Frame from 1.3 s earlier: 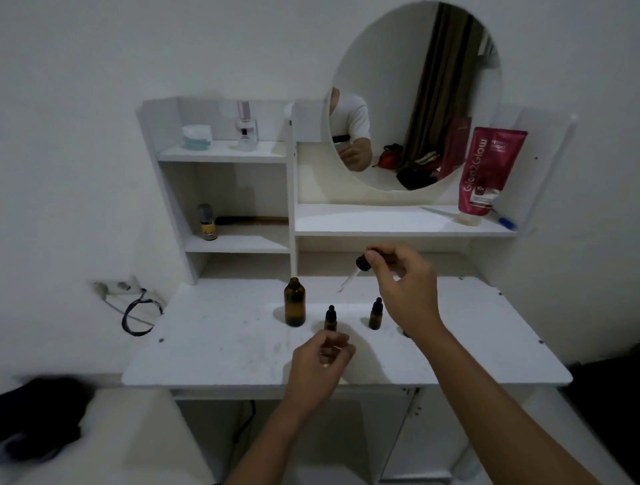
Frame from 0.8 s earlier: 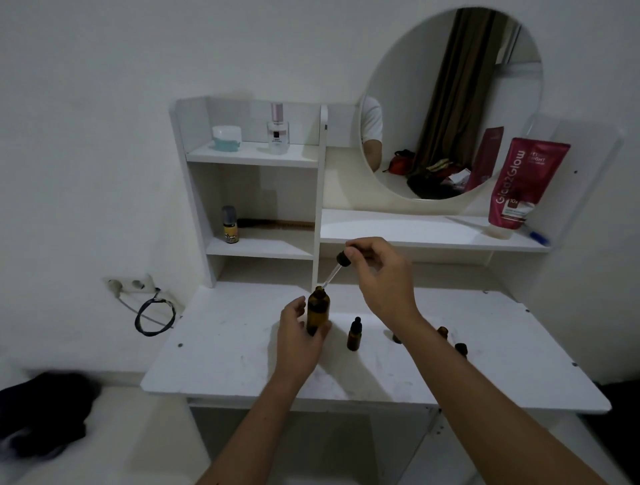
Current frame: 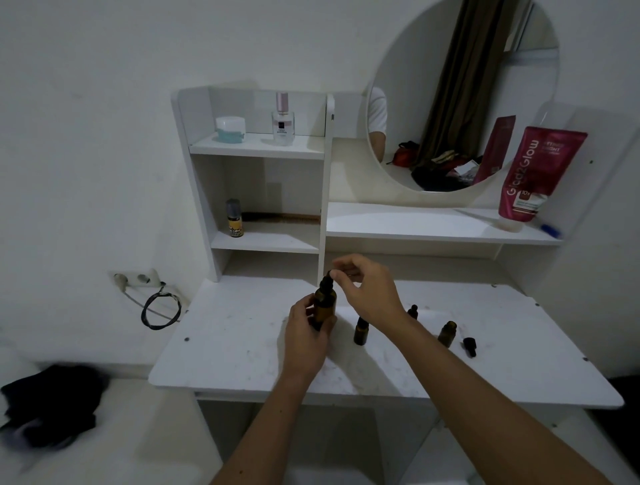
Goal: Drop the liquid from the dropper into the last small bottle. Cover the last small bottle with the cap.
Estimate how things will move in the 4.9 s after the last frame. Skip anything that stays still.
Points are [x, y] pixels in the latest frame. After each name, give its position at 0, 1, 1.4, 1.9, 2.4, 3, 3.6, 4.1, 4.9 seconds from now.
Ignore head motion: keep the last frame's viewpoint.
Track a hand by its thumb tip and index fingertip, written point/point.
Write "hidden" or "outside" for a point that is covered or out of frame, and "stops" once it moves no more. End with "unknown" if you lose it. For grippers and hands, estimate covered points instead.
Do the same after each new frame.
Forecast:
small black dropper cap: [469, 346] [469, 346] [478, 343] [489, 315] [454, 326] stops
left hand: [332, 316]/[318, 296] [448, 356]/[431, 325] [457, 347]/[442, 325] [447, 343]/[442, 330] [443, 341]/[443, 331] [440, 343]/[443, 331] [439, 344]/[441, 333] [437, 342]/[440, 331] [442, 339]/[439, 328]
right hand: [335, 272]/[334, 265] [470, 359]/[482, 353] [482, 353]/[484, 354] [499, 318]/[500, 310] [454, 321]/[457, 313] [458, 324]/[452, 304] [450, 319]/[452, 308] [458, 327]/[446, 311] [455, 326]/[449, 309]

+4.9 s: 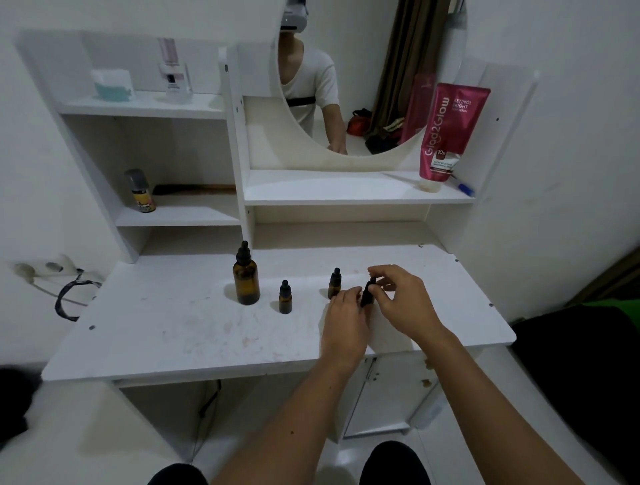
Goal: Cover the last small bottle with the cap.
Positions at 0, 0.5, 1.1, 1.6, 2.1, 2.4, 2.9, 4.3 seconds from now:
left hand: [363, 299]/[362, 290] [283, 309]/[278, 306] [254, 291]/[246, 275] stops
right hand: [373, 286]/[369, 270] [317, 263]/[313, 245] [245, 257]/[244, 241] [246, 259]/[244, 244] [232, 260]/[243, 240] [238, 257]/[245, 237] [242, 256]/[242, 241] [240, 261]/[243, 246]

